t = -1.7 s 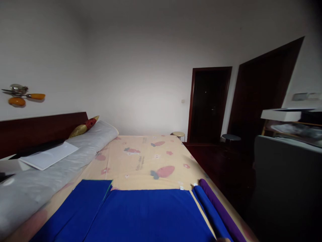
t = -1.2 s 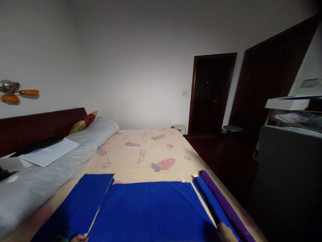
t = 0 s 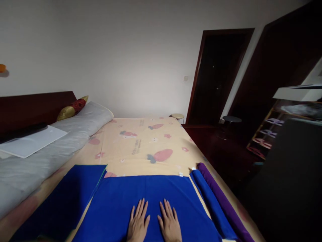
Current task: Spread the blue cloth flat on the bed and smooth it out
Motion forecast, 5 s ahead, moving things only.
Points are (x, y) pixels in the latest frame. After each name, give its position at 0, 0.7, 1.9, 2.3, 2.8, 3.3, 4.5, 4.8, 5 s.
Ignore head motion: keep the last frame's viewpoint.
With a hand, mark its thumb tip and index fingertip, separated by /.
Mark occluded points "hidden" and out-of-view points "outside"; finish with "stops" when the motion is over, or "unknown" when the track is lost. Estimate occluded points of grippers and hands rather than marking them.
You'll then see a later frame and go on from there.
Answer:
blue cloth: (150, 205) (147, 204) (146, 204) (145, 203) (146, 204) (145, 203) (146, 203) (146, 201) (146, 200)
left hand: (145, 215)/(146, 201) (129, 212)/(129, 200) (104, 182)/(101, 178) (124, 188)/(124, 178) (109, 185)/(106, 177) (127, 191)/(127, 182) unknown
right hand: (158, 215)/(160, 201) (164, 215)/(167, 202) (181, 184)/(184, 177) (162, 188)/(161, 177) (180, 185)/(183, 175) (170, 189)/(171, 179) (196, 238)/(197, 218) (174, 225)/(176, 206) (149, 205)/(149, 190)

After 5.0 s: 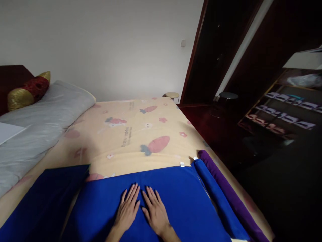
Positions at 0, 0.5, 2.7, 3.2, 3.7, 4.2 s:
blue cloth: (142, 202) (143, 204) outside outside outside outside
left hand: (135, 202)/(138, 188) (85, 197)/(86, 190) (103, 191)/(101, 185) outside outside outside
right hand: (147, 209)/(145, 191) (184, 176)/(189, 167) (222, 224)/(210, 202) outside/(254, 239) outside outside

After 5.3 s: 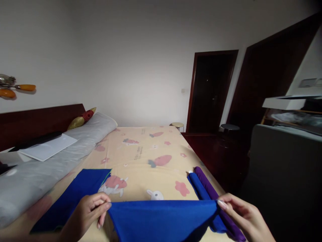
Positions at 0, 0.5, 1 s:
left hand: (113, 202)/(109, 208) (111, 202)/(108, 208) (106, 208)/(102, 217)
right hand: (220, 203)/(220, 210) (221, 201)/(221, 207) (215, 201)/(216, 215)

